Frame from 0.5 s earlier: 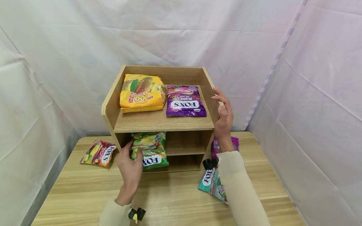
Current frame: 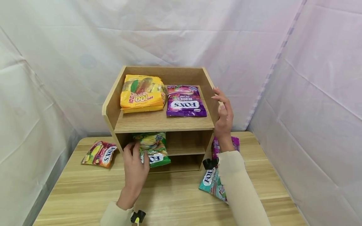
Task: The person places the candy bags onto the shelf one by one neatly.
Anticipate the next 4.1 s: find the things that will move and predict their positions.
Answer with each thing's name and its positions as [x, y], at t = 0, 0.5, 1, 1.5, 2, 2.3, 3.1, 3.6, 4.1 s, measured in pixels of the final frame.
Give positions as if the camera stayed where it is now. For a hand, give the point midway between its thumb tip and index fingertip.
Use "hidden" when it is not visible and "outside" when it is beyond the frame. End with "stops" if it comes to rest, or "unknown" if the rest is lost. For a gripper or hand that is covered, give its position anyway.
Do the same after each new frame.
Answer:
green Fox's candy bag: [152, 148] [152, 147] [151, 147] [146, 144] [145, 142] stops
left hand: [141, 147] [156, 158] [160, 161] [155, 155] [154, 153] [154, 151] [152, 154] stops

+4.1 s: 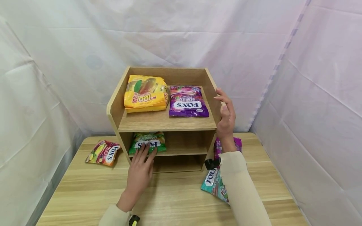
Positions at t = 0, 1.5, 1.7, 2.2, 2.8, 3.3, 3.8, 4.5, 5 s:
left hand: [153, 156] [154, 152] [154, 151] [155, 153] [154, 161] [152, 161] [146, 168] [123, 164] [114, 157]

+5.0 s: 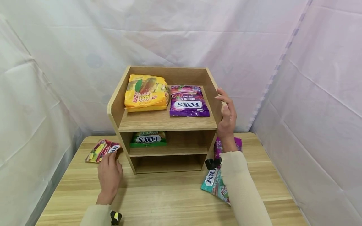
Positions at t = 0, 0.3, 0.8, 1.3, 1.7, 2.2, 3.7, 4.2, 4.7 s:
red and orange Fox's Fruits candy bag: [103, 151] [103, 151] [104, 151] [105, 152] [105, 153] [107, 155] [110, 172] stops
left hand: [114, 157] [113, 157] [114, 159] [116, 162] [116, 165] [116, 171] [116, 195] [116, 195] [112, 172]

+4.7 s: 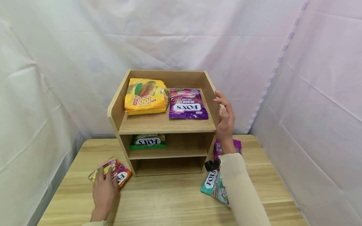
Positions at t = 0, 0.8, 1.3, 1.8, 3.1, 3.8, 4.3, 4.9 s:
red and orange Fox's Fruits candy bag: [111, 173] [110, 180] [117, 190] [127, 192] [135, 203] [154, 200] [162, 199] [166, 200]
left hand: [112, 175] [115, 184] [121, 196] [131, 199] [140, 211] [157, 207] [164, 205] [167, 205]

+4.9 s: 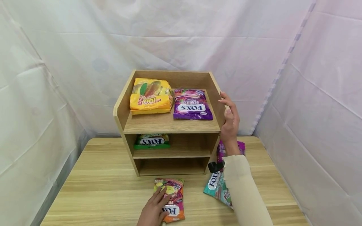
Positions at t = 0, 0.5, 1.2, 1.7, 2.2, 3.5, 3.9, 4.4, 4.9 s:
red and orange Fox's Fruits candy bag: [169, 200] [170, 199] [170, 199] [171, 200] [175, 199] [182, 181] [186, 173] [188, 163] [190, 159]
left hand: [170, 205] [160, 200] [158, 198] [159, 199] [165, 198] [169, 181] [173, 172] [176, 163] [177, 156]

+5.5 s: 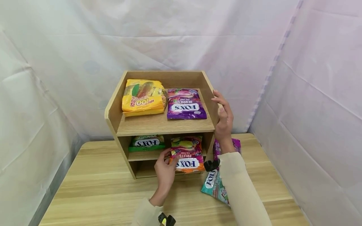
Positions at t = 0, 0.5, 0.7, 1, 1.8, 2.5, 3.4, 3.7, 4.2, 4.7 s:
red and orange Fox's Fruits candy bag: [187, 154] [187, 155] [188, 154] [187, 154] [187, 153] [187, 148] [186, 141] stops
left hand: [174, 153] [177, 154] [182, 159] [193, 166] [195, 166] [193, 158] [191, 151] [191, 148] [191, 145] [192, 156]

